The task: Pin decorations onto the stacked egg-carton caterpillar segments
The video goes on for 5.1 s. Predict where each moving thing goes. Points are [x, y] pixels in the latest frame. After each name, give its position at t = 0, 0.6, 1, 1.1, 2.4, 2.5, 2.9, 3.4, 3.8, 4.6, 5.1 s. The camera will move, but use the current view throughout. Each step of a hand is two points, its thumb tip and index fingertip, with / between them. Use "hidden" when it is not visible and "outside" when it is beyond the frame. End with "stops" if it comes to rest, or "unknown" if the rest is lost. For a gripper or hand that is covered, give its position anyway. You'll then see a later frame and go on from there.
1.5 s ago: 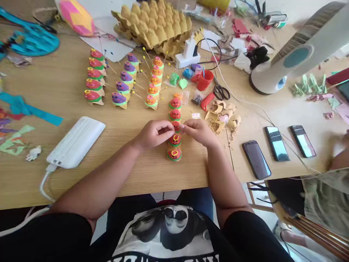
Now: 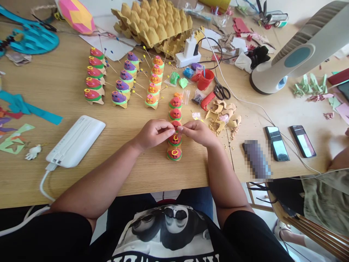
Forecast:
left hand: [174, 131]/[175, 134] [174, 129]/[172, 136] [174, 132]/[175, 138] [175, 133]/[175, 139] [177, 135]/[176, 134] [177, 135]/[176, 135] [175, 128]/[174, 132] [175, 126]/[175, 122] [176, 126]/[175, 124] [174, 123]/[174, 116] [174, 123]/[175, 118]
right hand: [176, 127]/[178, 137] [175, 127]/[177, 136] [176, 127]/[178, 135] [175, 127]/[179, 136] [178, 123]/[179, 131] [177, 123]/[179, 132] [181, 121]/[180, 123] [182, 121]/[183, 115] [177, 122]/[177, 116] [178, 120]/[180, 126] [178, 123]/[181, 124]

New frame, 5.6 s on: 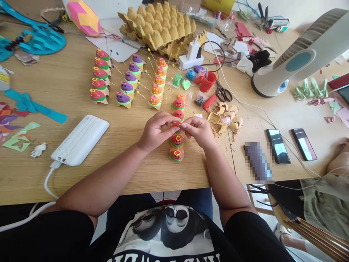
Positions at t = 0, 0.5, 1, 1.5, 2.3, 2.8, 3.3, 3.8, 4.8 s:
right hand: [180, 123]/[181, 128] [179, 125]/[178, 126] [178, 126]/[180, 128] [180, 123]/[181, 130] [186, 116]/[187, 128] [187, 114]/[186, 126] [184, 118]/[183, 125] [180, 121]/[183, 135] [184, 120]/[181, 120]

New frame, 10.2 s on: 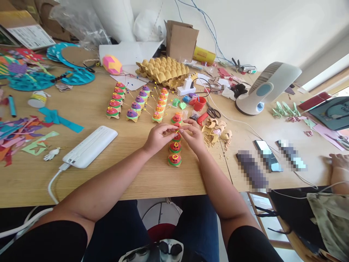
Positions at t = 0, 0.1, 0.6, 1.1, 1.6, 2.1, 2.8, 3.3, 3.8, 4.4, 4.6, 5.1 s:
left hand: [178, 133]/[178, 128] [178, 133]/[178, 129] [176, 131]/[176, 130] [176, 132]/[177, 127] [176, 130]/[176, 127] [178, 133]/[178, 128] [176, 130]/[175, 129] [175, 130]/[175, 129] [177, 131]/[176, 129] [174, 127]/[174, 127] stops

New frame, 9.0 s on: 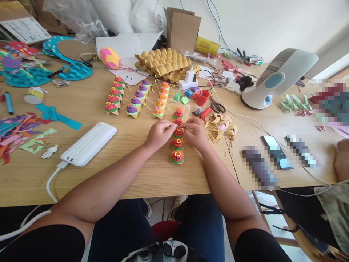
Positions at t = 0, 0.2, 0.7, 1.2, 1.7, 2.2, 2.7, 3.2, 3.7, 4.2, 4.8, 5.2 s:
small plastic bag of yellow clay: hidden hidden hidden [200, 130] [198, 129] [191, 124] [182, 123] [181, 123] [184, 119] [180, 127] [185, 124] [186, 124]
left hand: [176, 125]/[177, 128] [175, 125]/[177, 128] [174, 124]/[176, 126] [172, 122]/[172, 125] [169, 120]/[170, 122] [174, 123]/[175, 123] [173, 122]/[174, 122] [177, 124]/[177, 124] [179, 127]/[180, 127] [176, 126]/[175, 127] [175, 123]/[172, 123] [178, 126]/[180, 124]
right hand: [185, 128]/[178, 127] [184, 127]/[177, 127] [188, 125]/[182, 122] [213, 114]/[208, 113] [194, 129]/[199, 125] [192, 126]/[186, 119] [185, 127]/[180, 122] [186, 129]/[181, 128] [177, 131]/[182, 129] [180, 130]/[182, 133] [184, 124]/[185, 123] [183, 125]/[187, 124]

